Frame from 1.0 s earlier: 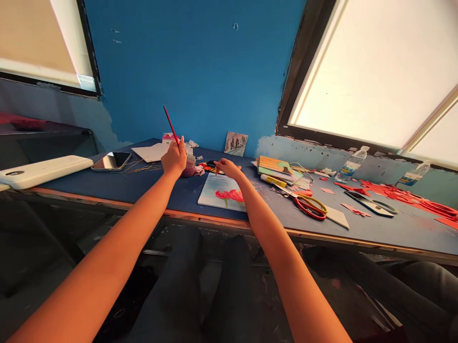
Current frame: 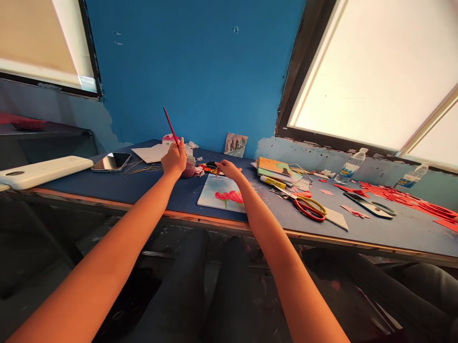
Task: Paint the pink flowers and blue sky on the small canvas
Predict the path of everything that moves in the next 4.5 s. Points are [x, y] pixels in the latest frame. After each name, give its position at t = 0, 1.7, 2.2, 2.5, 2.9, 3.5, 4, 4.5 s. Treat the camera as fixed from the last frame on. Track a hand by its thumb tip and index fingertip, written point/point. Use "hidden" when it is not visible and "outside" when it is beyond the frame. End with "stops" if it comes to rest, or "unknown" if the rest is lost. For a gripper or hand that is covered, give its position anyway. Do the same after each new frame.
long red paintbrush: [172, 128] [172, 128] [173, 132] [173, 132] [182, 138] [174, 135] [170, 132] [170, 131]

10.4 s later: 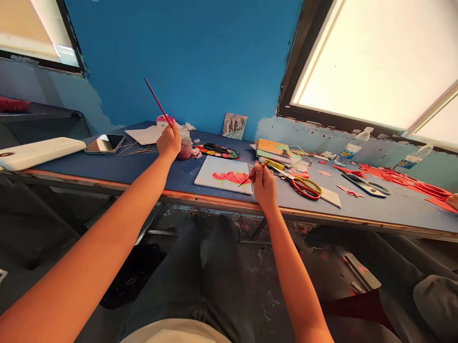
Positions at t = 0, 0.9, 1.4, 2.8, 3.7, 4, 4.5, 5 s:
short red paintbrush: [251, 176] [259, 177] [247, 167] [238, 168] [213, 146] stops
right hand: [259, 165]/[251, 177] [264, 165]/[257, 179] [254, 157]/[246, 172] [241, 157]/[235, 173] [212, 142]/[213, 145] [213, 146]/[215, 149] stops

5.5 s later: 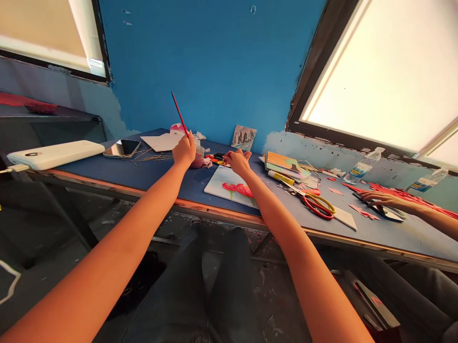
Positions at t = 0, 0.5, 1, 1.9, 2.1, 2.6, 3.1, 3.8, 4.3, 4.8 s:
short red paintbrush: [227, 157] [233, 151] [234, 176] [245, 163] [264, 152] [267, 155] [230, 169] [265, 155] [274, 156] [263, 160]
right hand: [225, 155]/[224, 162] [229, 149]/[228, 158] [232, 164]/[231, 177] [249, 150]/[243, 162] [268, 142]/[259, 153] [271, 144]/[263, 156] [235, 158]/[227, 170] [278, 142]/[265, 155] [283, 142]/[270, 155] [268, 145]/[259, 160]

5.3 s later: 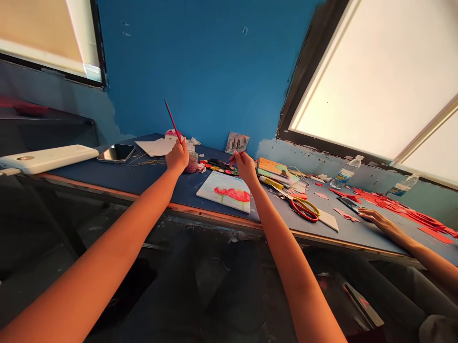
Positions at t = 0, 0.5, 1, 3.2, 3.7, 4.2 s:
short red paintbrush: [235, 158] [249, 171] [261, 183] stops
thin twig: hidden hidden hidden hidden [218, 182] [226, 173]
left hand: [184, 140]/[184, 142] [184, 142]/[178, 149] [141, 156]/[135, 156] unknown
right hand: [233, 149]/[231, 159] [252, 170]/[248, 174] [259, 202]/[258, 192] [291, 199]/[293, 197] [300, 207]/[299, 200] [288, 202]/[285, 193]

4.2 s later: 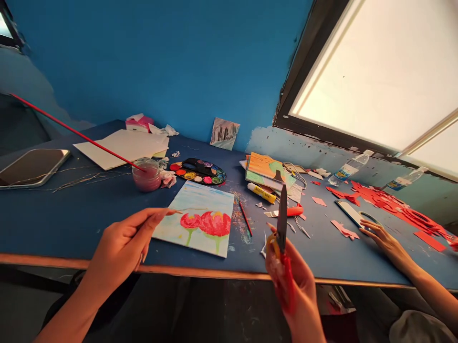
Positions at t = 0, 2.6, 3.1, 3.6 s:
red and yellow scissors: [283, 246] [114, 272] [117, 267] hidden
thin twig: [188, 210] [114, 207] [117, 206] [121, 206]
left hand: [162, 211]/[170, 211] [71, 216]/[74, 216] [89, 213]/[82, 225] [97, 211]/[104, 227]
right hand: [277, 254]/[275, 227] [73, 301]/[96, 279] [99, 255]/[107, 276] unknown

